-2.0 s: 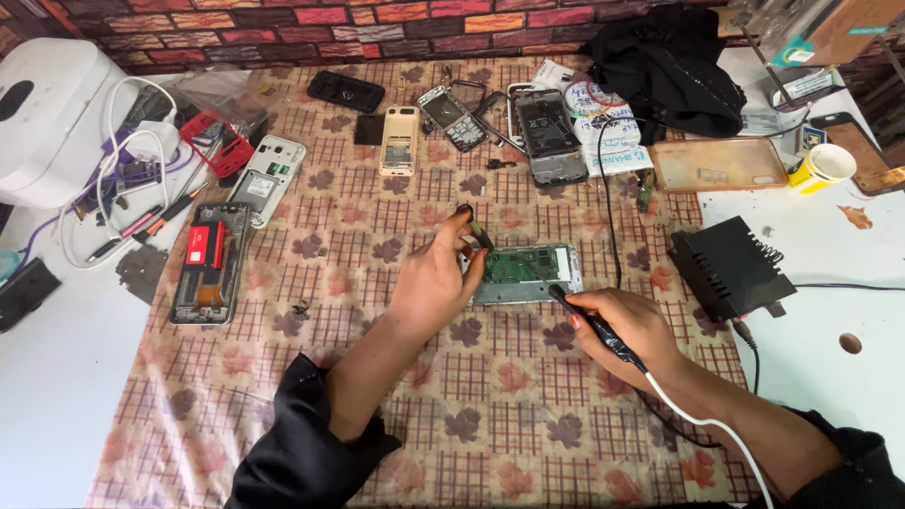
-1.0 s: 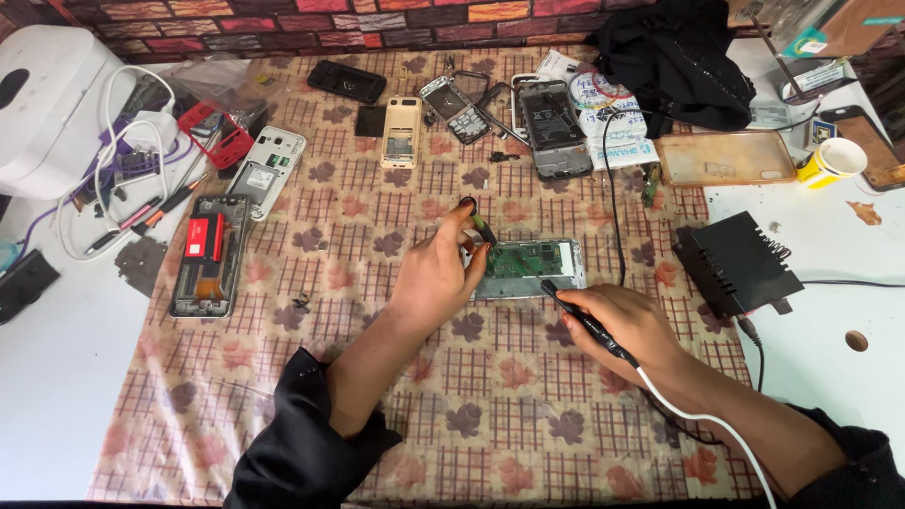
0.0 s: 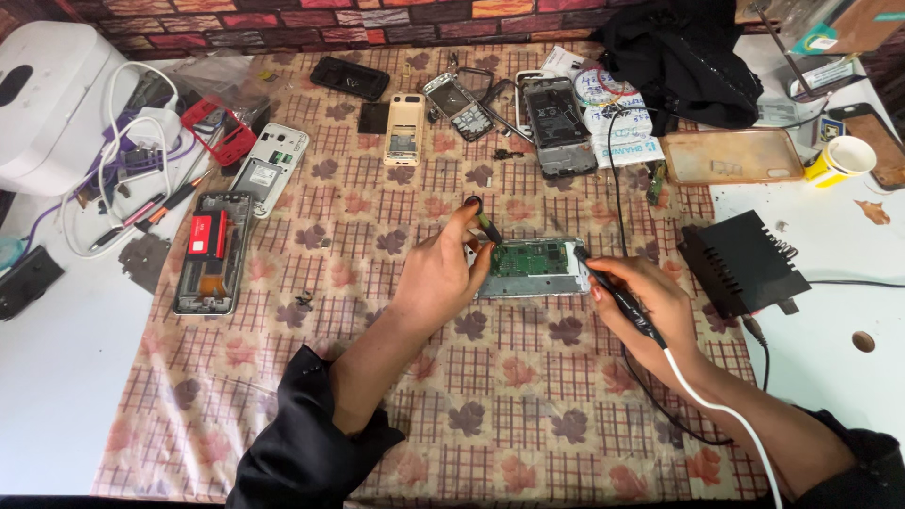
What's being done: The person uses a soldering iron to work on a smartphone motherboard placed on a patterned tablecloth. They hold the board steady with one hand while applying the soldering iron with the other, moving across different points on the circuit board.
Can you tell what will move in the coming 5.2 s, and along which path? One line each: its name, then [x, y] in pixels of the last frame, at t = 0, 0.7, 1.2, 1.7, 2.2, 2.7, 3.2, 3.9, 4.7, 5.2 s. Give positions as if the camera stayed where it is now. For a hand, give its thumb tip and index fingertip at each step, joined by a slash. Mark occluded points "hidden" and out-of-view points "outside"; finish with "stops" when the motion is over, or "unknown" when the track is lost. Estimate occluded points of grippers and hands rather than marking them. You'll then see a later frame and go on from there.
black soldering iron with white cord: [621, 297] [621, 308] [621, 313] [610, 321] [595, 332] [594, 331] [591, 332] [597, 329] stops
right hand: [599, 297]/[596, 265] [588, 303]/[589, 279] [590, 307]/[589, 284] [589, 313]/[586, 292] [569, 320]/[570, 304] [572, 318]/[571, 301] [570, 321]/[568, 303] [579, 317]/[579, 300] stops

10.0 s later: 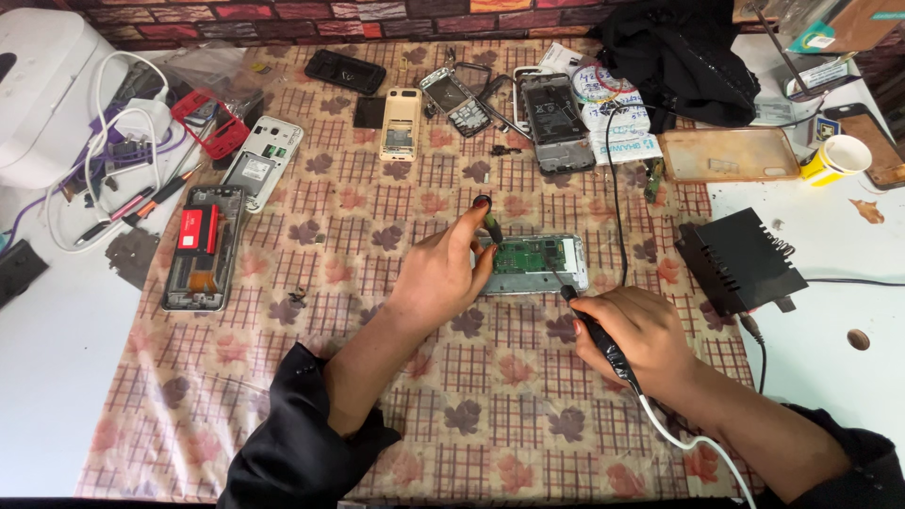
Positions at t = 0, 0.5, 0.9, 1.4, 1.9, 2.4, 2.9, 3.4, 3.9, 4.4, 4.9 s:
small green and black screwdriver: [491, 222] [490, 222] [491, 222] [489, 224] [490, 222] [499, 235] [503, 238] [502, 238] [499, 237] [501, 236] [504, 232]
left hand: [490, 248]/[479, 204] [491, 248]/[477, 204] [489, 249]/[477, 202] [489, 250]/[476, 202] [488, 250]/[474, 202] [491, 254]/[490, 220] [495, 255]/[499, 222] stops

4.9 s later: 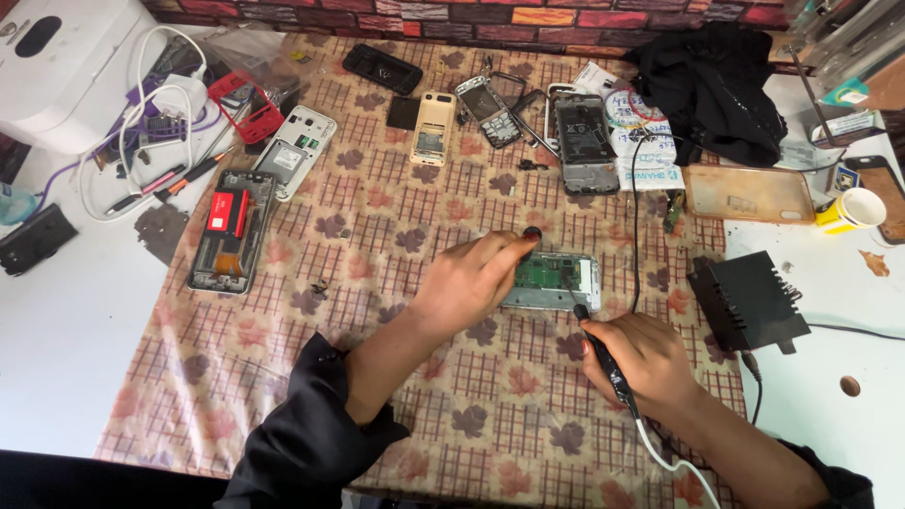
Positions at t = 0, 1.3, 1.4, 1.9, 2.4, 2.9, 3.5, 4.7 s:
small green and black screwdriver: [529, 247] [516, 249] [517, 248] [521, 246] [521, 242] [518, 240] stops
left hand: [511, 263]/[525, 242] [517, 267]/[509, 241] [517, 267]/[512, 239] [512, 262]/[512, 232] [510, 262]/[512, 225] [510, 265]/[507, 223] [509, 260]/[504, 225] [506, 261]/[498, 217]

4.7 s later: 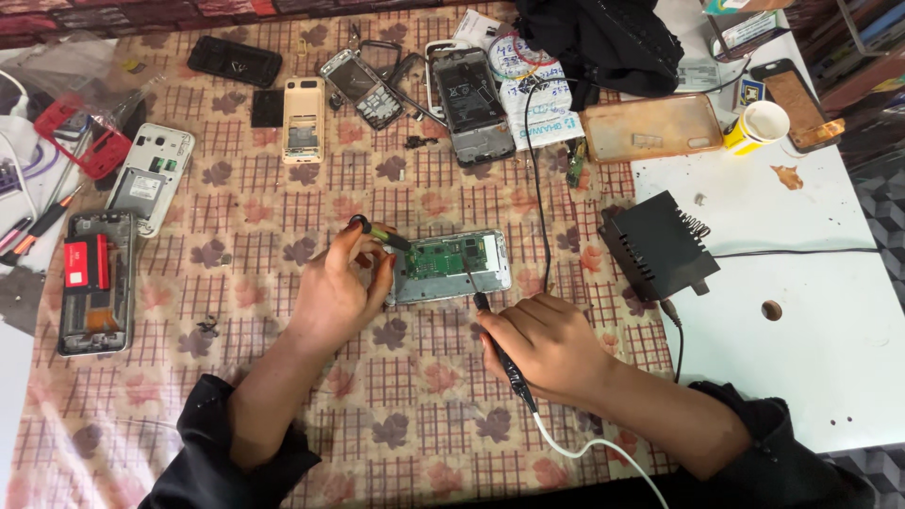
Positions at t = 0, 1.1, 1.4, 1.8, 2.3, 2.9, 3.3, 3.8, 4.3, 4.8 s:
left hand: [388, 258]/[354, 219] [394, 263]/[363, 230] [395, 267]/[369, 237] [393, 266]/[364, 229] stops

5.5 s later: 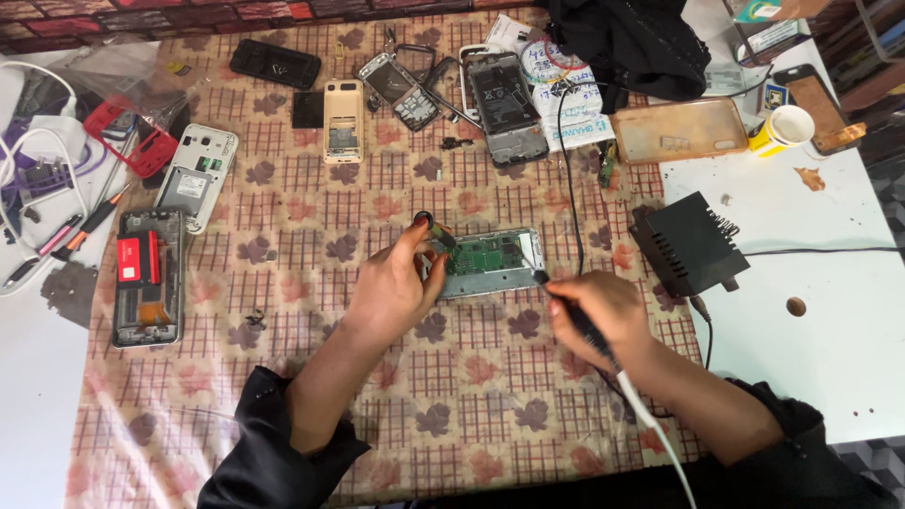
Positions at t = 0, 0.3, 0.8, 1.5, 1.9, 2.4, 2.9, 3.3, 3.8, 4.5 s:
black soldering iron with white cord: [578, 318] [597, 293] [598, 294] [568, 325] [600, 292] [611, 276] [613, 282] [618, 285] [560, 346] [582, 324]
right hand: [551, 297]/[554, 290] [568, 281]/[569, 269] [571, 280]/[571, 269] [554, 309]/[557, 301] [575, 278]/[573, 269] [586, 262]/[579, 262] [586, 269]/[582, 265] [595, 272]/[587, 268] [553, 321]/[557, 319] [563, 305]/[566, 297]

